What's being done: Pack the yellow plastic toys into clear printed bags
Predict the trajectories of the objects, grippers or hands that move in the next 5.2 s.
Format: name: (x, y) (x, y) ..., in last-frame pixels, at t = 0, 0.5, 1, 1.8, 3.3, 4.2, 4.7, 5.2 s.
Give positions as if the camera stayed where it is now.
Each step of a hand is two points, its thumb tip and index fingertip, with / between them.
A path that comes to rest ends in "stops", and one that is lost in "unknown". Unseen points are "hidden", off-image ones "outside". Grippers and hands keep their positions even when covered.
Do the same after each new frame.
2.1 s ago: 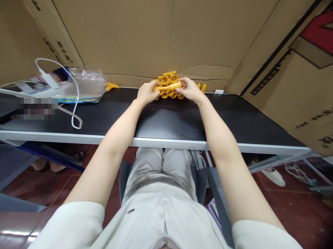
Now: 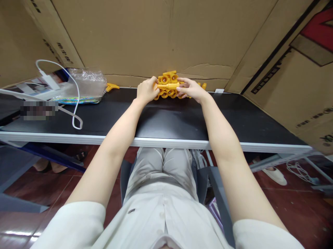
yellow T-shaped corkscrew handle: (159, 86) (159, 87) (158, 87) (158, 87) (178, 71) (181, 78) stops
yellow flared plastic sleeve: (174, 86) (174, 86) (174, 86) (173, 85) (185, 77) (185, 84) stops
yellow flared plastic sleeve: (199, 84) hidden hidden hidden hidden (197, 86) (200, 88) (202, 90)
left hand: (157, 90)/(158, 81) (159, 91)/(159, 83) (160, 91)/(159, 82) (159, 91)/(160, 82) (152, 99)/(148, 89) (153, 99)/(149, 89) (153, 100)/(149, 88) (140, 92)/(136, 84)
right hand: (175, 88)/(175, 80) (173, 87)/(175, 82) (173, 87)/(175, 83) (173, 85)/(176, 81) (179, 81)/(180, 75) (198, 92)/(197, 83) (198, 90)/(199, 83) (196, 91)/(200, 89)

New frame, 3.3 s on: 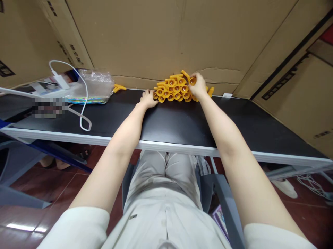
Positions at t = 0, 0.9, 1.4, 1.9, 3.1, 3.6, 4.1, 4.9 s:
yellow T-shaped corkscrew handle: (186, 75) (188, 81) (188, 81) (188, 81) hidden hidden hidden hidden
yellow flared plastic sleeve: (193, 80) (192, 87) (192, 87) (192, 87) hidden hidden hidden hidden
yellow T-shaped corkscrew handle: (118, 89) (118, 89) (118, 89) (118, 89) (134, 93) (142, 96) (143, 92) (143, 96)
left hand: (158, 102)/(154, 92) (159, 102)/(155, 92) (159, 103)/(156, 91) (146, 94)/(142, 86) (127, 96)/(126, 97) (140, 98)/(136, 96) (139, 92)/(138, 92) (144, 86)/(142, 88)
right hand: (186, 84)/(187, 78) (205, 96)/(204, 87) (205, 94)/(206, 87) (203, 95)/(207, 93) (206, 99)/(207, 96) (205, 95)/(205, 92) (202, 85)/(204, 88) (199, 83)/(202, 88)

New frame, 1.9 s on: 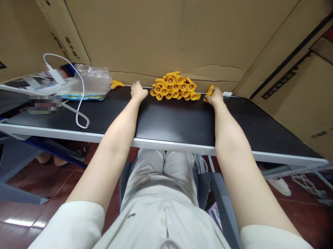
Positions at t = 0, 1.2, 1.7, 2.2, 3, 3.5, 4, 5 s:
yellow T-shaped corkscrew handle: (116, 85) (132, 90) (140, 93) (141, 89) (141, 92) (143, 81) (152, 87) (160, 88)
yellow flared plastic sleeve: (209, 93) (210, 92) (208, 90) (208, 86) (207, 85) (211, 77) (178, 89) (176, 89)
yellow T-shaped corkscrew handle: hidden (126, 85) (131, 88) hidden hidden hidden (133, 90) (133, 90)
left hand: (145, 92)/(141, 83) (125, 93)/(124, 93) (139, 95)/(134, 93) (138, 89)/(136, 89) (143, 83)/(141, 85) (146, 84)/(145, 83) (152, 90)/(154, 86) (157, 92)/(159, 87)
right hand: (202, 93)/(207, 91) (205, 97)/(206, 94) (204, 93)/(204, 90) (201, 82)/(203, 86) (199, 81)/(201, 86) (203, 80)/(207, 77) (173, 93)/(173, 87) (172, 96)/(175, 86)

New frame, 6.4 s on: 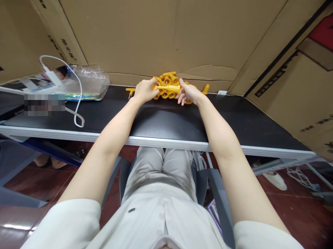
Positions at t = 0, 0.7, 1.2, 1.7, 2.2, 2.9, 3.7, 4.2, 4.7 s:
yellow T-shaped corkscrew handle: (158, 87) (158, 87) (158, 88) (158, 88) (158, 87) (158, 88) (157, 88) (185, 72) (181, 75)
yellow flared plastic sleeve: (174, 89) (173, 88) (173, 88) (172, 88) (172, 88) (172, 88) (173, 87) (199, 72) (184, 85)
left hand: (155, 91)/(158, 86) (155, 90)/(157, 84) (158, 91)/(157, 84) (159, 92)/(157, 84) (159, 91)/(158, 84) (159, 91)/(158, 83) (159, 92)/(159, 83) (141, 90)/(137, 78) unknown
right hand: (178, 75)/(173, 94) (175, 76)/(175, 90) (175, 80)/(175, 90) (172, 91)/(175, 86) (172, 80)/(175, 89) (171, 89)/(174, 87) (172, 80)/(175, 85) (200, 61)/(197, 64) (180, 87)/(180, 79)

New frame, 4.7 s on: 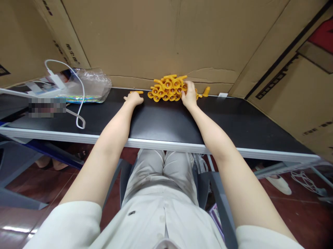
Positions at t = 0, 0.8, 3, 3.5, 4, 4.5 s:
yellow T-shaped corkscrew handle: hidden (141, 92) (142, 93) (142, 99) (142, 97) (153, 93)
yellow flared plastic sleeve: (207, 91) hidden (209, 93) (212, 96) (213, 87) (179, 93)
right hand: (181, 90)/(180, 82) (197, 81)/(199, 75) (206, 101)/(203, 97) (207, 102)/(206, 99) (207, 92)/(208, 87) (176, 99)/(177, 91)

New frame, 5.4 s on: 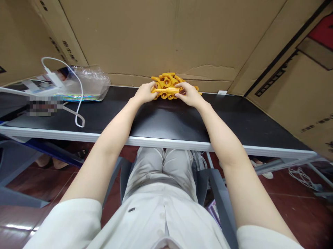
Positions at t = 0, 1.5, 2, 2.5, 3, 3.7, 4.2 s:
yellow T-shaped corkscrew handle: (157, 90) (159, 87) (159, 87) (159, 88) (159, 88) (159, 88) (187, 65)
yellow flared plastic sleeve: (173, 90) (175, 89) (175, 89) (174, 89) (174, 89) (174, 89) (199, 72)
left hand: (157, 93)/(157, 88) (159, 92)/(159, 84) (159, 92)/(160, 85) (159, 93)/(159, 85) (160, 92)/(159, 86) (160, 92)/(159, 85) (159, 93)/(154, 74)
right hand: (170, 96)/(171, 88) (179, 76)/(175, 94) (174, 80)/(178, 91) (174, 86)/(176, 84) (173, 91)/(175, 86) (173, 88)/(177, 88) (191, 70)/(194, 66)

